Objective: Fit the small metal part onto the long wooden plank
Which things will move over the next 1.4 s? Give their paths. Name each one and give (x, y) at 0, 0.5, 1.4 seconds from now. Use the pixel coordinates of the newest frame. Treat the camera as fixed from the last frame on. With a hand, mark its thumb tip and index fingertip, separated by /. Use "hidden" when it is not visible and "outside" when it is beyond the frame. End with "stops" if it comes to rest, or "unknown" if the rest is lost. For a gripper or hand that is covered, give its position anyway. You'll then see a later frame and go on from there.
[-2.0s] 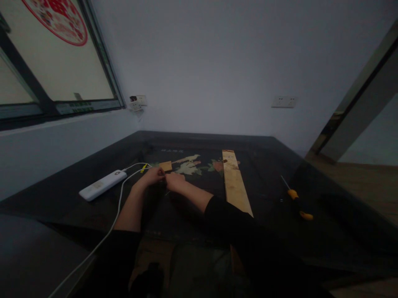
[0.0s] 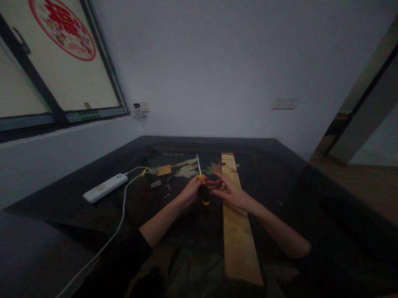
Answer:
long wooden plank: (236, 210) (233, 205) (193, 187)
yellow and black screwdriver: (202, 180) (163, 167) (156, 168)
left hand: (207, 176)/(207, 179) (168, 166)/(165, 161) (159, 171)/(160, 168)
right hand: (213, 192)/(212, 173) (237, 260)/(235, 232) (192, 220)/(192, 199)

